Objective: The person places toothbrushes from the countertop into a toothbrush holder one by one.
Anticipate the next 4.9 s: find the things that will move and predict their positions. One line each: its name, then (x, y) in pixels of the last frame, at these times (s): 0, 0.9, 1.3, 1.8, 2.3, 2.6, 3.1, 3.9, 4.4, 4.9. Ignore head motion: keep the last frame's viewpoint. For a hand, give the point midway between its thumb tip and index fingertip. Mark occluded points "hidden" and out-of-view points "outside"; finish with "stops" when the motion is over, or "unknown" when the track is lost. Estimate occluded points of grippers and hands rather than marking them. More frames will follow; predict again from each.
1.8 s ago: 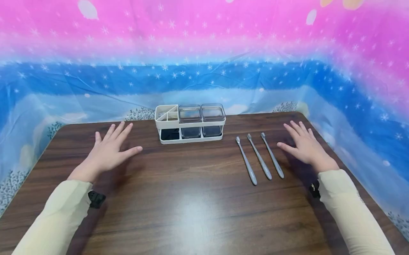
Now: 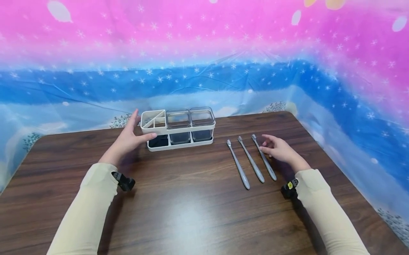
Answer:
gray toothbrush: (264, 157) (264, 157) (264, 157) (263, 156) (255, 132) (235, 106) (193, 86) (155, 90) (156, 111) (156, 117)
right hand: (254, 141) (252, 145) (251, 146) (251, 145) (243, 123) (224, 99) (186, 81) (151, 85) (151, 105) (151, 114)

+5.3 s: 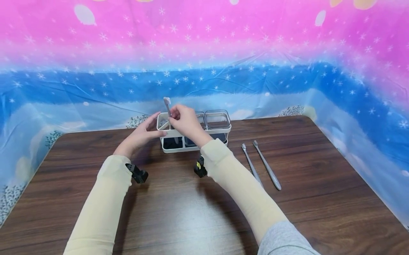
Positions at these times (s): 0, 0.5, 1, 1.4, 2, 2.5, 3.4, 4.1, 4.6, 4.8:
right hand: (167, 117) (167, 118) (167, 118) (167, 118) (174, 113) (196, 108) (251, 128) (254, 148) (253, 151) (253, 151)

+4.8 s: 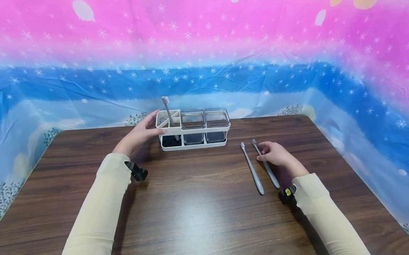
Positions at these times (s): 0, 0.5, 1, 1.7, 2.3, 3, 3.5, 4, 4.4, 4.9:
gray toothbrush: (265, 164) (265, 163) (266, 163) (266, 156) (257, 130) (232, 106) (208, 96) (192, 90) (185, 91) (180, 99)
right hand: (252, 150) (252, 150) (253, 150) (255, 142) (246, 118) (222, 96) (203, 84) (189, 81) (183, 82) (178, 90)

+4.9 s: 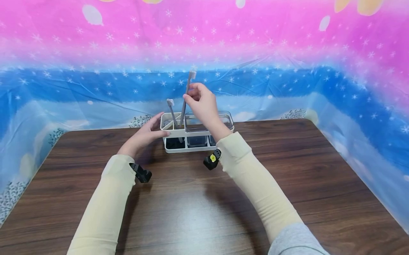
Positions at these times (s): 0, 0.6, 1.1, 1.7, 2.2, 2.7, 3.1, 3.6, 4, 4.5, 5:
gray toothbrush: (185, 101) (184, 113) (183, 118) stops
right hand: (183, 93) (180, 106) (180, 111) (179, 114) (179, 115) (179, 115) (180, 115) (194, 107) (218, 111) (241, 126) (245, 143)

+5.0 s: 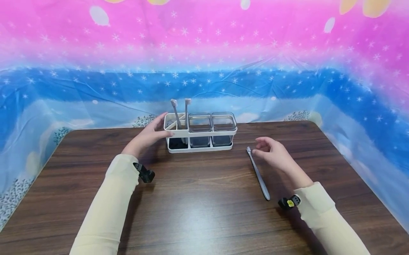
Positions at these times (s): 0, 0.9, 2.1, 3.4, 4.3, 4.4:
gray toothbrush: (258, 173) (258, 174) (257, 174) (250, 144) (224, 133) (222, 132)
right hand: (248, 144) (245, 161) (245, 161) (239, 131) (214, 121) (212, 120)

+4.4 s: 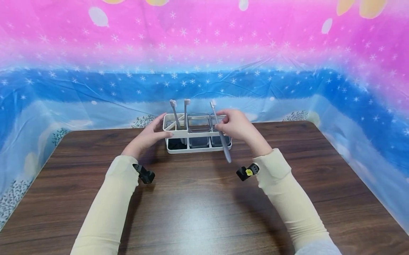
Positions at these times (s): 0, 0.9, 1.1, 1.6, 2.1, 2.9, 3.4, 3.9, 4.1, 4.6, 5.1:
gray toothbrush: (221, 132) (202, 122) (198, 117) (191, 107) (189, 100) (185, 102) (182, 117) (182, 123) (182, 125) (180, 127) (180, 129)
right hand: (211, 121) (193, 111) (191, 107) (185, 99) (185, 94) (181, 99) (177, 110) (177, 118) (177, 120) (175, 124) (174, 126)

